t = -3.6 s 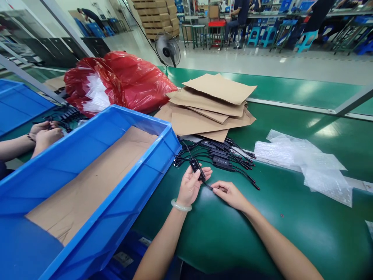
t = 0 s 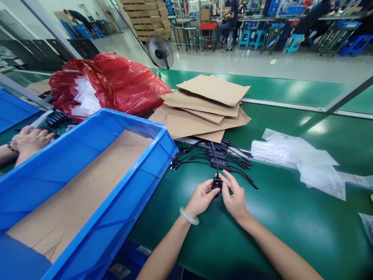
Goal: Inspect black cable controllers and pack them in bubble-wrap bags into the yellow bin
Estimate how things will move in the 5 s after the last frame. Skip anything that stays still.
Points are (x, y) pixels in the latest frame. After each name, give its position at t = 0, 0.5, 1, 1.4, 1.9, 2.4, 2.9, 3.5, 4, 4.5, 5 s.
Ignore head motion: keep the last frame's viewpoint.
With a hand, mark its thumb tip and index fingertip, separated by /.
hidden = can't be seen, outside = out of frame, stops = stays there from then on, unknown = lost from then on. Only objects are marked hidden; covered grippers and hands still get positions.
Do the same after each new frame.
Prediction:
black cable controller: (217, 185) (216, 188) (212, 186) (214, 187) (215, 187) (224, 203) (219, 201) (207, 183) (206, 193) (223, 200) (242, 223)
left hand: (223, 189)/(225, 182) (221, 190)/(225, 182) (217, 189)/(220, 181) (220, 191)/(222, 184) (221, 191)/(223, 186) (230, 207)/(230, 211) (224, 204)/(228, 206) (214, 184)/(213, 179) (208, 178)/(207, 179) (217, 174)/(225, 182) (276, 164)/(279, 145)
right hand: (224, 183)/(222, 170) (221, 180)/(221, 167) (218, 184)/(213, 179) (219, 183)/(212, 177) (220, 183)/(213, 179) (231, 170)/(229, 171) (245, 167)/(241, 169) (216, 190)/(214, 195) (211, 196)/(208, 198) (225, 209)/(226, 214) (249, 235)/(250, 238)

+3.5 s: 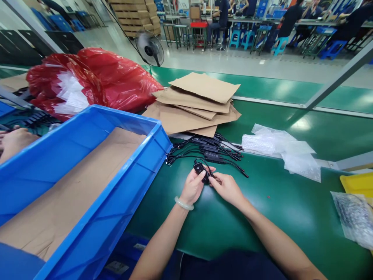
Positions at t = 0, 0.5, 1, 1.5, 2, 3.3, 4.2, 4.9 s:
black cable controller: (202, 172) (201, 182) (217, 186) (234, 206) (233, 206) (209, 202) (213, 208) (224, 212)
bubble-wrap bag: hidden hidden hidden (267, 144) (210, 136) (182, 190) (203, 202) (227, 212)
left hand: (208, 171)/(207, 168) (202, 167)/(201, 169) (210, 162)/(218, 170) (263, 154)/(265, 137) (220, 144)/(208, 134) (197, 196)/(198, 201) (213, 215)/(214, 221) (214, 211)/(216, 213)
right hand: (210, 179)/(209, 184) (206, 185)/(203, 187) (218, 195)/(219, 199) (240, 216)/(241, 218) (240, 213)/(234, 217) (219, 210)/(220, 213) (218, 212)/(220, 208) (245, 210)/(230, 204)

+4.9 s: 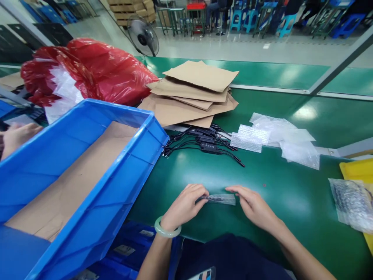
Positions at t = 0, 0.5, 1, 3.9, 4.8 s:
black cable controller: (217, 199) (257, 187) (349, 196) hidden hidden
bubble-wrap bag: (219, 199) (256, 186) (349, 196) hidden hidden
black cable controller: hidden hidden hidden (183, 162) (197, 164)
left hand: (207, 199)/(209, 201) (218, 193)/(218, 187) (218, 190)/(215, 187) (184, 158)/(189, 155) (202, 165)/(206, 158)
right hand: (237, 197)/(223, 192) (265, 195)/(264, 190) (335, 198)/(353, 194) unknown

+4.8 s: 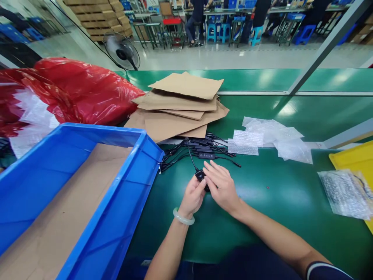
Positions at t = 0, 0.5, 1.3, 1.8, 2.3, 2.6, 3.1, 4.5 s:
black cable controller: (202, 179) (207, 185) (206, 183) (206, 183) (204, 192) (211, 193) (239, 197) (233, 216)
bubble-wrap bag: (242, 147) (242, 147) (242, 147) (242, 147) (242, 147) (242, 147) (245, 147) (204, 193)
left hand: (207, 179)/(209, 170) (212, 183)/(215, 177) (212, 185)/(213, 185) (209, 176)/(208, 176) (193, 168)/(194, 181) (200, 167)/(202, 183) (234, 145)/(232, 146) (216, 204)/(216, 212)
right hand: (208, 176)/(200, 169) (209, 178)/(209, 178) (230, 175)/(226, 176) (212, 188)/(213, 193) (208, 196)/(211, 201) (215, 199)/(217, 202) (245, 205)/(248, 211) (244, 224)/(245, 229)

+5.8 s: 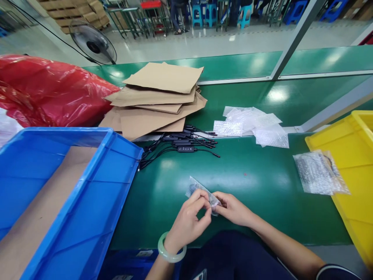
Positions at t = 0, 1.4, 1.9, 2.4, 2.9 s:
black cable controller: (207, 199) (315, 164) hidden hidden hidden
bubble-wrap bag: (202, 194) (315, 164) hidden hidden hidden
stack of bubble-wrapped controllers: (319, 173) (319, 173) (312, 169) (308, 175) (272, 212)
right hand: (213, 209)/(211, 207) (303, 175)/(318, 167) (300, 169)/(332, 165) (294, 176)/(316, 172) (271, 226)/(271, 202)

